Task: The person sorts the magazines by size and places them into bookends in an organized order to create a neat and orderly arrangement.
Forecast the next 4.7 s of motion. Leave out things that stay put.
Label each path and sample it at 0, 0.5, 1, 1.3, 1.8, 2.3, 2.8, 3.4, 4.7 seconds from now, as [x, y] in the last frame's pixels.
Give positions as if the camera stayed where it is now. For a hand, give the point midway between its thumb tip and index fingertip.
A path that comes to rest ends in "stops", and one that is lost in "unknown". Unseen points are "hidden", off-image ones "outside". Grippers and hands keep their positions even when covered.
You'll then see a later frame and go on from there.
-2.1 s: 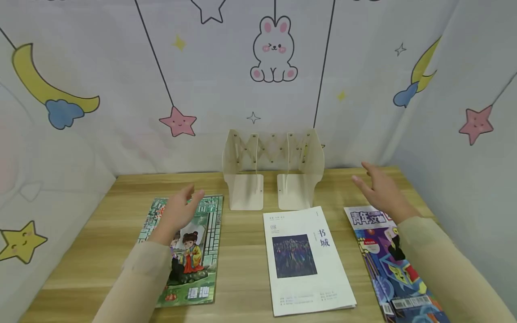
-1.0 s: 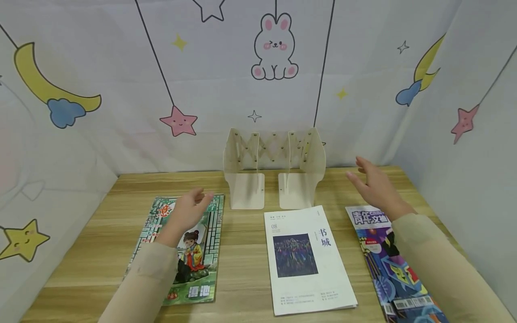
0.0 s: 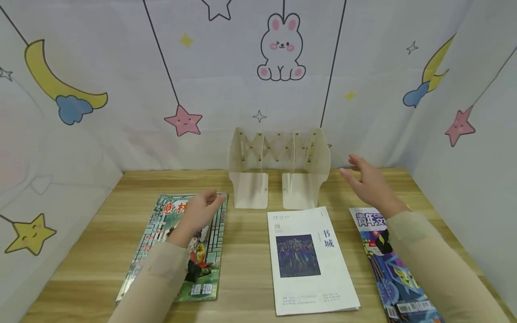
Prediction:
left hand: [218, 191] [222, 193] [228, 195] [231, 195] [236, 197] [242, 202] [250, 208] [258, 214] [269, 221]
right hand: [339, 161] [333, 161] [327, 163] [325, 165] [321, 167] [319, 172] stops

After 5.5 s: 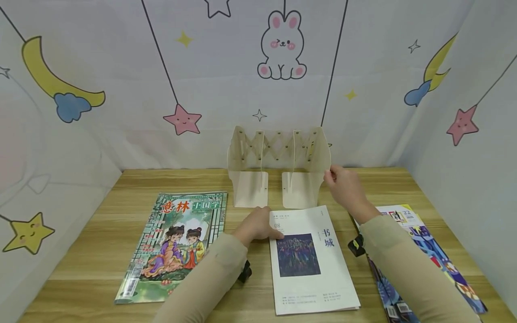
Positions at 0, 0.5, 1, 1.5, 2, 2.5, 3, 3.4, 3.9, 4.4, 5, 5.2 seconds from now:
left hand: [272, 221] [271, 220] [270, 220] [271, 222] [272, 218] [273, 215] [275, 214] [275, 212] [275, 210] [274, 207] stops

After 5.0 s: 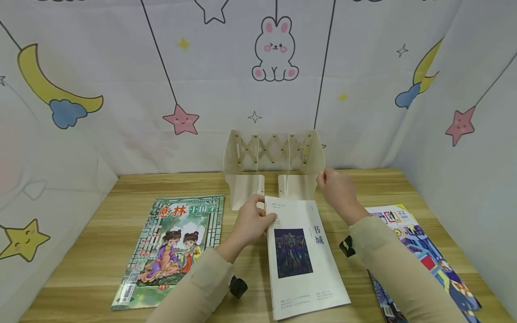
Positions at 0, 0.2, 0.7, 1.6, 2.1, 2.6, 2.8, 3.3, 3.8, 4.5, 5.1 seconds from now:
white magazine with dark cover picture: [303, 252] [302, 251] [299, 249] [293, 242] [290, 240] [287, 237] [286, 235] [283, 230] [280, 227] [278, 225] [276, 223]
left hand: [269, 206] [267, 206] [265, 203] [261, 197] [259, 195] [257, 193] [255, 192] [252, 191] [249, 189] stops

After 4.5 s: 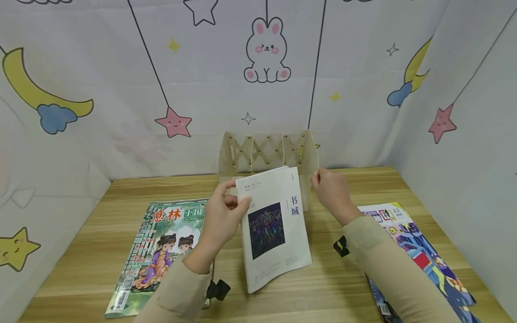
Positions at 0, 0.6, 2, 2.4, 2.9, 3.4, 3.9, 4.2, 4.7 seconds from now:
white magazine with dark cover picture: [273, 226] [271, 224] [258, 211] [250, 211] [243, 209] [236, 204] [229, 199] [225, 198] [226, 192]
left hand: [242, 190] [240, 189] [229, 185] [220, 186] [213, 185] [204, 183] [199, 180] [196, 179] [198, 175]

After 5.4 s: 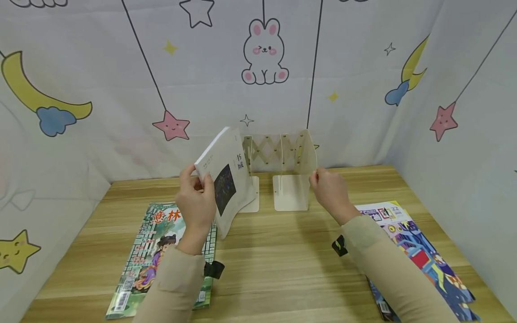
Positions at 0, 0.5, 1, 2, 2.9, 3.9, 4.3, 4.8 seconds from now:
white magazine with dark cover picture: [226, 180] [227, 178] [227, 175] [226, 164] [227, 165] [230, 166] stops
left hand: [199, 169] [201, 166] [202, 161] [202, 150] [206, 156] [211, 161] [213, 162] [209, 164]

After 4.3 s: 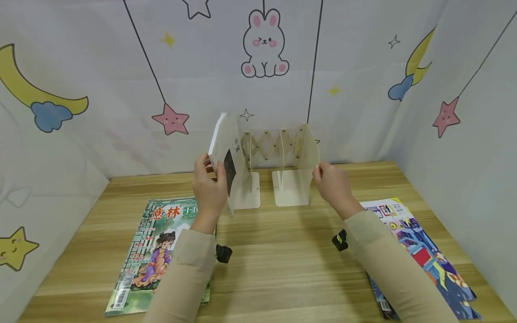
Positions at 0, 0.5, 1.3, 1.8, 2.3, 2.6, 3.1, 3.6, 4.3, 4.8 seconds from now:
blue and purple illustrated magazine: [413, 251] [413, 251] [413, 251] [413, 251] [413, 251] [413, 251] [413, 251] [413, 251] [384, 260] [392, 256]
right hand: [313, 173] [313, 174] [312, 173] [311, 174] [314, 176] [318, 183] [326, 199] [340, 219] [348, 231] [353, 227]

